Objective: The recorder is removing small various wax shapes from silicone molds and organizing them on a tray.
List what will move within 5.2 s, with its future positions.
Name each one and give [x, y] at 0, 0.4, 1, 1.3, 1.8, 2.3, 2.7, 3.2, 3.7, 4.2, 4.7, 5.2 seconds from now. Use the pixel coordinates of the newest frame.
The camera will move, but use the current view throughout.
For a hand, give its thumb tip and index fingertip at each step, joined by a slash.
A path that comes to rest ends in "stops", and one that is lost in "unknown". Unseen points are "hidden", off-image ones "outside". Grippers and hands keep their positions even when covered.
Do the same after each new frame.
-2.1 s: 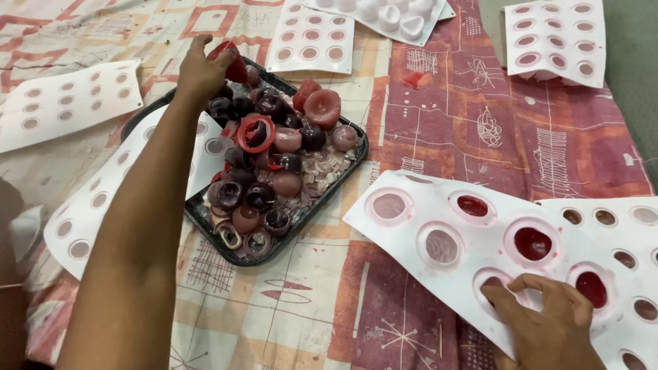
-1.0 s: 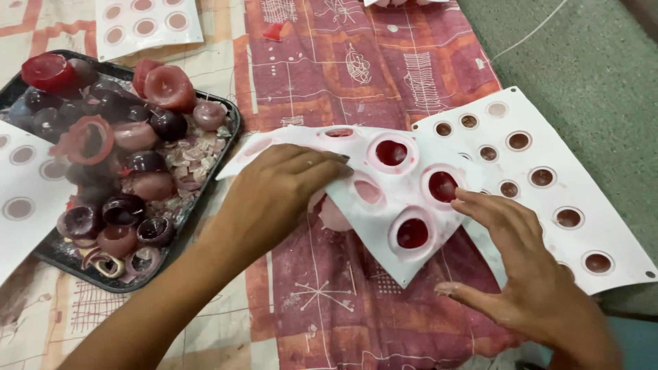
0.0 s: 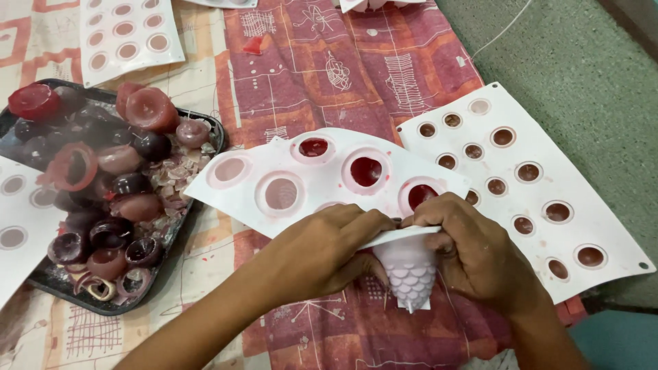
white eight-cavity silicone pinecone mold: [339, 190] [334, 191] [328, 190] [329, 190] [326, 190] [323, 191] [319, 191] [322, 202] [334, 205] [348, 217] [379, 215] [391, 216]
red wax pinecone: hidden hidden [394, 197] [395, 184] [404, 173] [400, 170] [389, 173] [365, 217] [356, 212] [242, 153] outside [52, 140]
red wax pinecone: [423, 197] [420, 198] [414, 187] hidden hidden hidden hidden [414, 203] [415, 207] [416, 215] [448, 216] [460, 218]
red wax pinecone: [365, 172] [363, 170] [360, 166] [363, 167] [358, 168] [359, 168] [359, 168] [359, 168] [369, 174] [363, 186] [396, 190] [407, 190]
red wax pinecone: [314, 147] [311, 145] [307, 142] [312, 146] [311, 148] [311, 148] [311, 150] [309, 144] [308, 149] [308, 156] [342, 164] [351, 163]
left hand: [369, 271]/[387, 230] [361, 260]/[377, 223] [366, 231]/[384, 188] [366, 226]/[370, 178] [368, 226]/[368, 166] [363, 213]/[360, 150] [349, 213]/[362, 146] [379, 250]/[383, 200] [355, 185]/[360, 179] [214, 132]/[227, 133] outside [27, 150]/[27, 112]
right hand: [427, 234]/[422, 217] [409, 324]/[406, 208] [401, 253]/[424, 199] [415, 224]/[432, 186] [421, 217]/[444, 207] [417, 211]/[431, 219] [421, 223]/[420, 222] [390, 246]/[410, 226] [418, 264]/[410, 237] [400, 287]/[417, 258] [439, 277]/[426, 263] [447, 281]/[438, 269]

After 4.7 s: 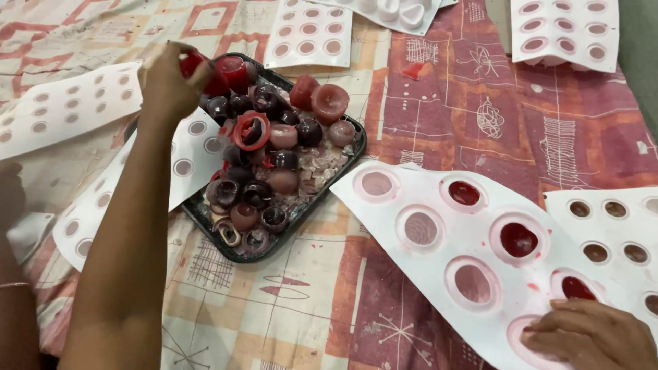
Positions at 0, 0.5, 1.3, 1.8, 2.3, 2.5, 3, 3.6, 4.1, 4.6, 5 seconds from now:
white eight-cavity silicone pinecone mold: [488, 257] [498, 263] [460, 244] [490, 203] [555, 43] [473, 138] [469, 151] stops
red wax pinecone: [200, 72] [231, 96] [235, 80] stops
red wax pinecone: [578, 290] [590, 297] [550, 290] [555, 239] [651, 57] [470, 211] [474, 211] [480, 211] [471, 202] [467, 191] [470, 165]
red wax pinecone: [518, 239] [528, 243] [502, 234] [502, 187] [487, 182] [481, 179] [488, 189] [485, 182] [479, 183] hidden hidden
red wax pinecone: [464, 192] [472, 194] [465, 179] [474, 142] [501, 144] [512, 145] [513, 151] [510, 151] [508, 146] [499, 150] [499, 160]
dusty pink wax pinecone: hidden hidden hidden hidden hidden [547, 111] [544, 120] [544, 118] [542, 109] [530, 111] [529, 120]
left hand: [205, 59]/[185, 48] [215, 98]/[225, 69] [440, 308]/[466, 296] [477, 182]/[483, 184] unknown
right hand: [542, 350]/[532, 328] [548, 358]/[540, 340] outside/[491, 356] [587, 267]/[592, 250] outside [494, 236]/[497, 230] [476, 260]/[479, 255] [446, 265]/[497, 216] [442, 279]/[495, 192] [445, 252]/[498, 209] [465, 225]/[494, 215]

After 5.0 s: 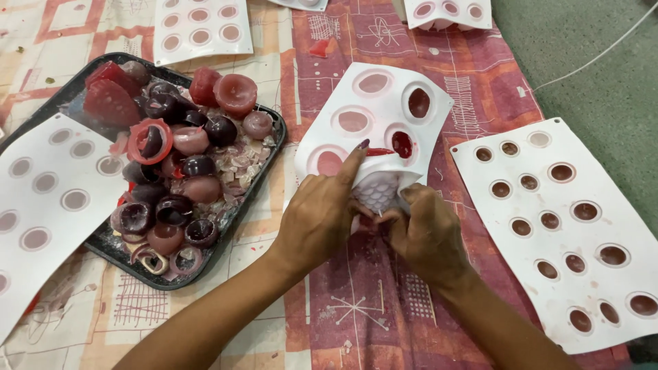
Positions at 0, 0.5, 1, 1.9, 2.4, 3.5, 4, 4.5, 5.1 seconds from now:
white eight-cavity silicone pinecone mold: [373, 141] [372, 143] [371, 149] [365, 170] [358, 181] [358, 185] [357, 183] [339, 168] [313, 161]
red wax pinecone: [378, 153] [367, 158] [361, 159] [340, 191] [182, 92] [137, 71] stops
red wax pinecone: hidden hidden hidden [380, 198] [384, 201] [384, 202] [383, 207] [351, 197] [330, 157]
red wax pinecone: [402, 144] [405, 149] [401, 150] [389, 149] [394, 153] [390, 151] [402, 161] [388, 159] hidden
dusty pink wax pinecone: [418, 103] [419, 108] [415, 107] [400, 104] [404, 109] [397, 103] [419, 124] [418, 131] hidden
left hand: [346, 199]/[355, 148] [359, 209]/[371, 158] [351, 184]/[359, 163] [304, 174]/[330, 172] [141, 84]/[173, 78] [226, 102]/[227, 69] [319, 264]/[343, 235] [257, 236]/[307, 213] [306, 209]/[319, 157]
right hand: [388, 209]/[410, 194] [392, 202]/[408, 203] [395, 209]/[402, 204] [370, 246]/[388, 228] [369, 264]/[392, 252] [392, 271]/[375, 243] [388, 296]/[359, 276] [403, 244]/[389, 193] [362, 166]/[346, 154]

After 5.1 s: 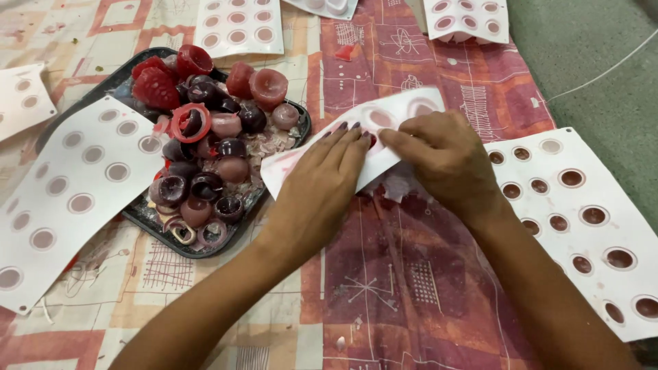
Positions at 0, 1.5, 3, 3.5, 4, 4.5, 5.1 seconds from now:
white eight-cavity silicone pinecone mold: [355, 144] [399, 175] [387, 203] [393, 207] [385, 203] [381, 203] [379, 198]
red wax pinecone: [370, 141] [403, 148] [218, 70] [239, 95] stops
red wax pinecone: hidden hidden hidden hidden [411, 214] [408, 221] [405, 229]
left hand: [344, 187]/[361, 139] [380, 194]/[386, 144] [241, 77]/[208, 41] [260, 91]/[239, 73] [320, 241]/[340, 196] [349, 261]/[373, 226] [348, 231]/[368, 191]
right hand: [397, 151]/[384, 139] [396, 192]/[428, 152] [396, 238]/[398, 215] [410, 233]/[399, 214] [404, 254]/[371, 222] [406, 276]/[377, 249] [432, 290]/[406, 214]

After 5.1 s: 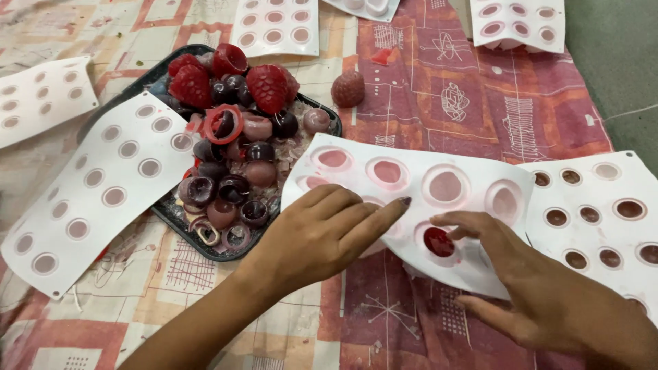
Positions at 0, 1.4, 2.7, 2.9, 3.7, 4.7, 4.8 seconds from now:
white eight-cavity silicone pinecone mold: [411, 206] [411, 192] [404, 189] [401, 196] [390, 211] [393, 225] [395, 223]
red wax pinecone: [438, 242] hidden [443, 171] [438, 190] [429, 202] [200, 88] [204, 89]
left hand: [375, 239]/[401, 200] [420, 212]/[430, 200] [400, 183]/[417, 144] [403, 208]/[415, 153] [441, 222]/[406, 181] [195, 104]/[202, 84] [189, 106]/[197, 89]
right hand: [463, 309]/[439, 224] [409, 271]/[457, 224] [464, 205]/[473, 206] [416, 247]/[454, 220] [434, 257]/[436, 255] [463, 282]/[459, 248] [457, 290]/[459, 248]

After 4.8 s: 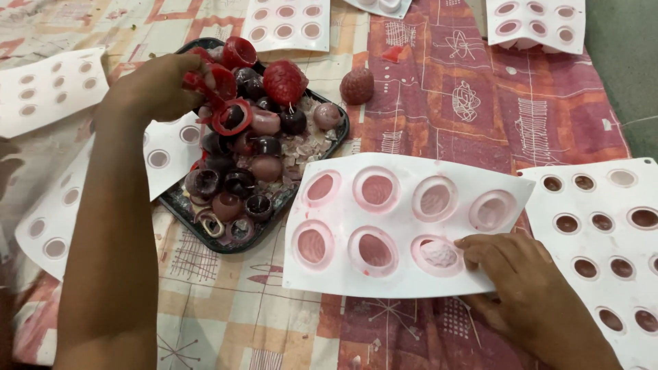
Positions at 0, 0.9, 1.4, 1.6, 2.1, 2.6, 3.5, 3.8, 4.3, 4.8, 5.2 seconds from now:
white eight-cavity silicone pinecone mold: [403, 224] [389, 213] [398, 212] [405, 212] [409, 223] [404, 220] [399, 216] [398, 214] [397, 215] [394, 217] [389, 213]
dusty pink wax pinecone: hidden hidden hidden hidden hidden [498, 219] [495, 203] [497, 203] [497, 209] [498, 199] [488, 201]
left hand: [198, 100]/[205, 83] [466, 272]/[504, 231] [459, 263]/[481, 238] [464, 297]/[498, 225] [454, 259]/[483, 212] [449, 238]/[483, 198] [441, 241]/[474, 177] [439, 234]/[466, 180] [430, 234]/[457, 188] [441, 227]/[452, 196] [444, 236]/[447, 217]
right hand: [465, 295]/[469, 252] [505, 293]/[514, 254] [487, 300]/[512, 241] [486, 290]/[521, 236] [471, 264]/[523, 220] [488, 245]/[530, 224] [497, 225]/[523, 237] [507, 237]/[522, 246] [495, 241]/[521, 261] [487, 242]/[517, 249] [449, 259]/[517, 234]

